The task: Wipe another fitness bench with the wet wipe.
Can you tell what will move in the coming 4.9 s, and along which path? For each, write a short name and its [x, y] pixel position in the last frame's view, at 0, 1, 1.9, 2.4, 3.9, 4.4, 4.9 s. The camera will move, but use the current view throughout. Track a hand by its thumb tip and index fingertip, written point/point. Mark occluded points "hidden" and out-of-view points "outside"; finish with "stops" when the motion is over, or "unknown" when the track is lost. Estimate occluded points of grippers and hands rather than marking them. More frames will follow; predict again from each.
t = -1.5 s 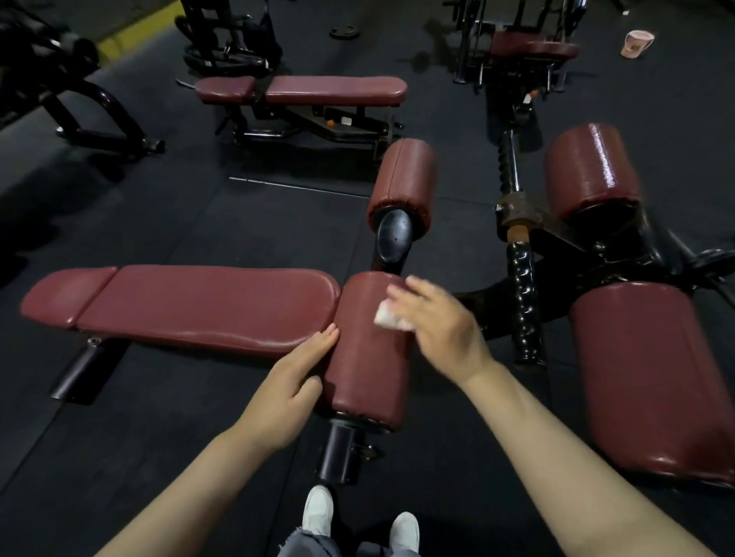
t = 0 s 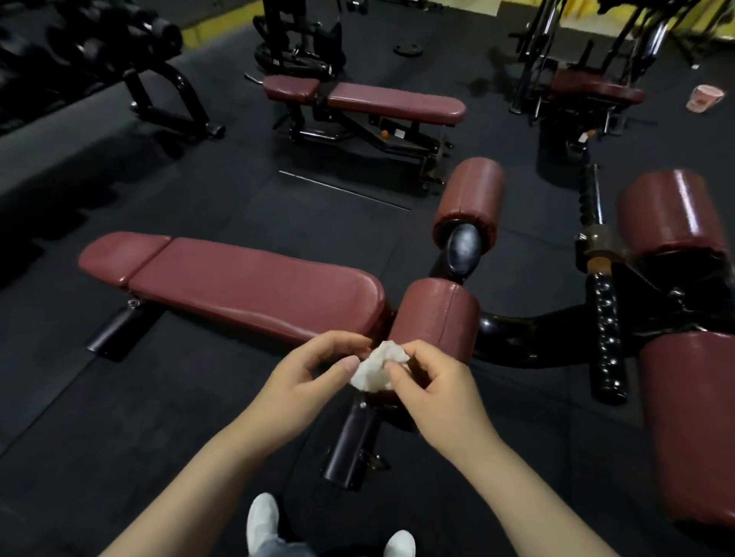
white wet wipe: [378, 366] [302, 250] [477, 178] [468, 174] [476, 164] [489, 154] [489, 155]
left hand: [358, 359]/[374, 342] [286, 250]/[284, 257] [404, 203]/[424, 193] [408, 199]/[429, 192] [419, 210]/[452, 180] [427, 205]/[462, 171] [428, 203]/[460, 168]
right hand: [389, 364]/[382, 366] [310, 259]/[296, 246] [479, 186]/[476, 182] [473, 177]/[471, 176] [485, 167]/[484, 170] [501, 152]/[498, 156] [500, 155]/[496, 159]

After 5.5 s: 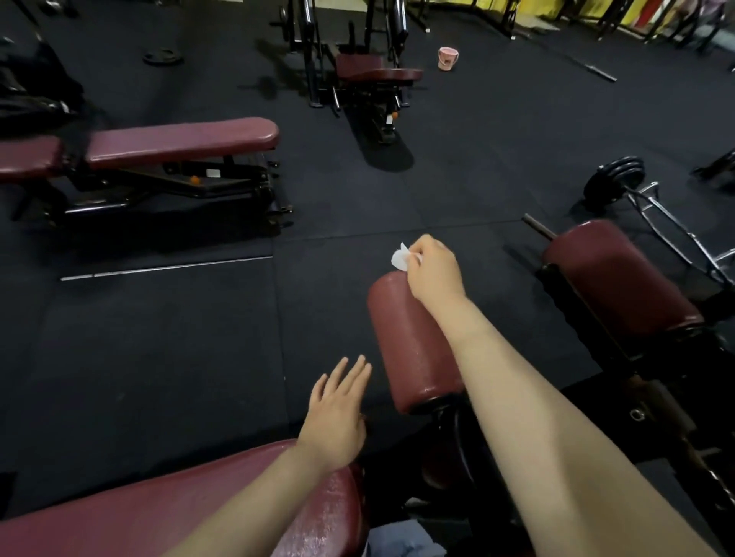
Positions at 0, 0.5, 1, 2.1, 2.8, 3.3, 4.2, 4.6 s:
white wet wipe: [402, 258] [429, 322] [449, 352] [425, 314] [436, 315] [446, 372] outside outside
left hand: [352, 409]/[366, 352] [366, 406]/[391, 332] [371, 390]/[407, 319] [359, 394]/[384, 325] [372, 384]/[401, 311] [357, 385]/[384, 320] outside outside
right hand: [416, 256]/[414, 260] [443, 325]/[444, 327] [455, 358]/[455, 366] [435, 322]/[440, 326] [445, 321]/[450, 325] [455, 380]/[459, 388] outside outside

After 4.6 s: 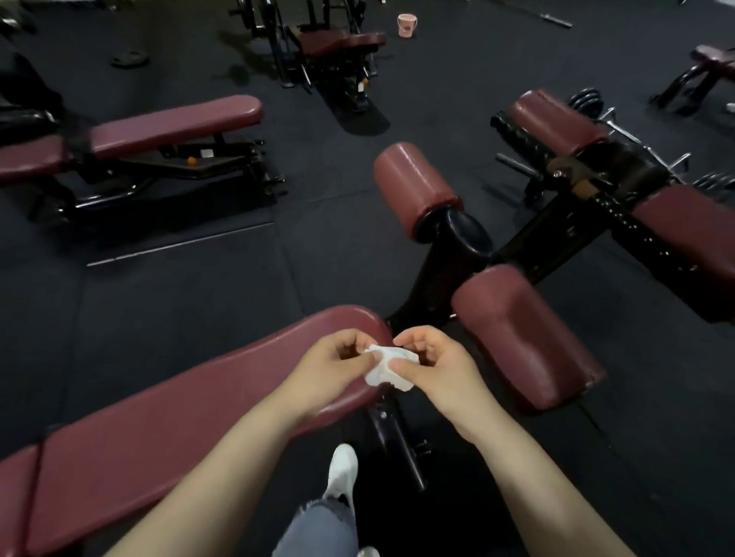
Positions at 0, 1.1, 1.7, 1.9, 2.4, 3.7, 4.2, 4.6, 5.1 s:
white wet wipe: [390, 366] [244, 347] [350, 319] [363, 304] [348, 304] [338, 311] [238, 370] [304, 355] [385, 337]
left hand: [378, 355]/[379, 358] [241, 357]/[240, 315] [275, 363]/[273, 339] [272, 377]/[270, 356] [235, 414]/[232, 391] [218, 427]/[210, 397] [179, 471]/[176, 436] [190, 476]/[185, 439] [202, 491]/[191, 458]
right hand: [389, 364]/[393, 344] [268, 338]/[262, 329] [359, 320]/[358, 319] [370, 304]/[370, 305] [349, 312]/[349, 307] [340, 326]/[337, 309] [232, 380]/[221, 382] unknown

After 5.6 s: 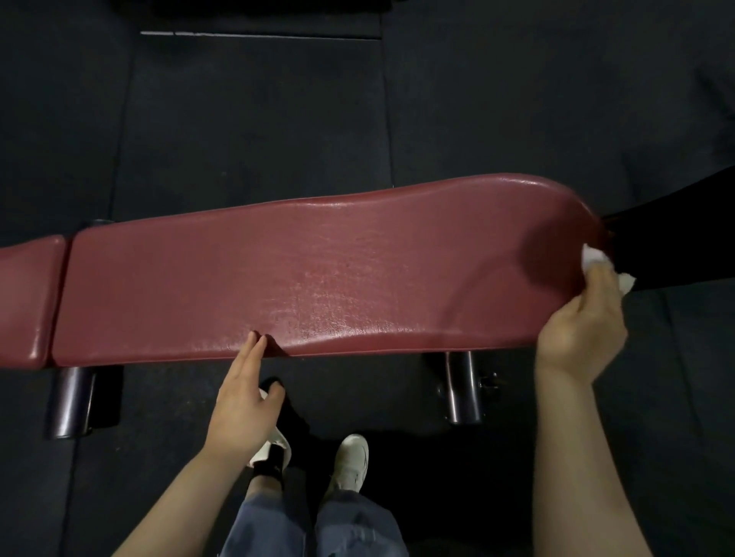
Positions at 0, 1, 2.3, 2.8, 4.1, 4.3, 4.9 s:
white wet wipe: [602, 265] [501, 264] [357, 306] [321, 320] [270, 336] [326, 358] [502, 370]
left hand: [275, 383]/[264, 333] [270, 393]/[258, 338] [236, 406]/[227, 350] [245, 388]/[233, 335] [249, 383]/[246, 333] [240, 377]/[236, 332] [299, 378]/[295, 325]
right hand: [588, 286]/[589, 254] [482, 287]/[477, 267] [375, 330]/[349, 315] [321, 348]/[307, 331] [272, 373]/[257, 369] [343, 385]/[330, 389] [524, 401]/[486, 374]

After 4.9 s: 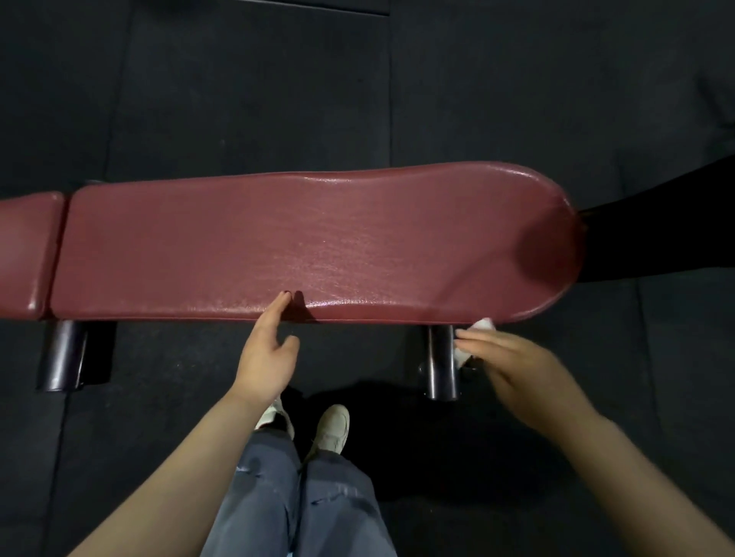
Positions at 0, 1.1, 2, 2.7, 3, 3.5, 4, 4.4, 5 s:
white wet wipe: [473, 340] [289, 298] [275, 183] [290, 314] [337, 161] [369, 160] [399, 159] [405, 215] [459, 149]
left hand: [288, 339]/[287, 291] [248, 324]/[258, 276] [239, 316]/[238, 269] [257, 302]/[257, 258] [264, 297]/[269, 253] [294, 285]/[303, 240] [317, 284]/[321, 240] [337, 276]/[334, 234] [373, 272]/[379, 227]
right hand: [490, 368]/[459, 343] [312, 304]/[285, 303] [298, 183]/[287, 175] [318, 309]/[311, 317] [363, 162]/[355, 161] [396, 167]/[388, 164] [423, 168]/[421, 168] [430, 220]/[430, 226] [483, 166]/[476, 159]

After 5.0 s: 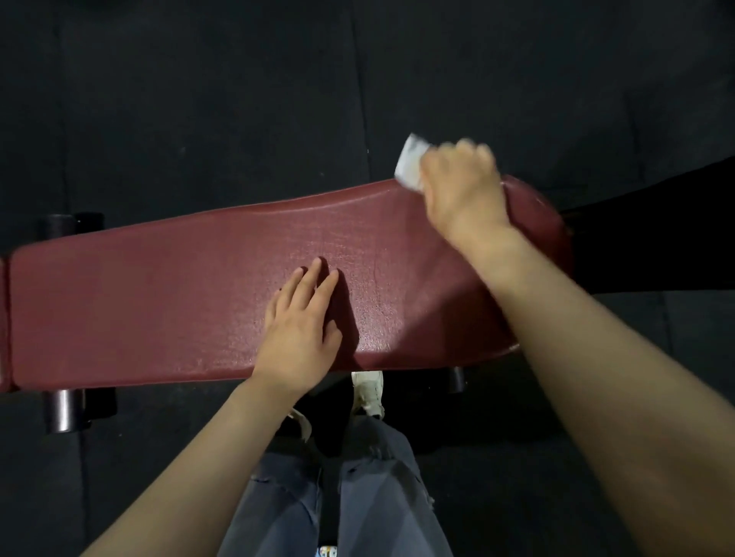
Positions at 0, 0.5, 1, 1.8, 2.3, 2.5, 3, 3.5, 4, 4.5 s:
white wet wipe: [412, 163] [433, 242] [478, 295] [496, 201] [551, 239] [553, 271] [494, 328] [335, 342] [135, 317] [58, 294]
left hand: [329, 321]/[331, 269] [353, 318]/[360, 264] [366, 321]/[380, 267] [370, 325]/[387, 265] [371, 326]/[387, 265] [371, 324]/[387, 265] [374, 326]/[387, 265] [307, 319]/[325, 289] [104, 328]/[112, 285] [48, 293]/[38, 254]
right hand: [442, 181]/[434, 171] [453, 271]/[450, 265] [491, 324]/[490, 324] [515, 173]/[511, 168] [576, 259]/[570, 267] [569, 298]/[563, 298] [486, 356]/[482, 356] [354, 343]/[349, 335] [156, 285]/[162, 263] [97, 257]/[77, 248]

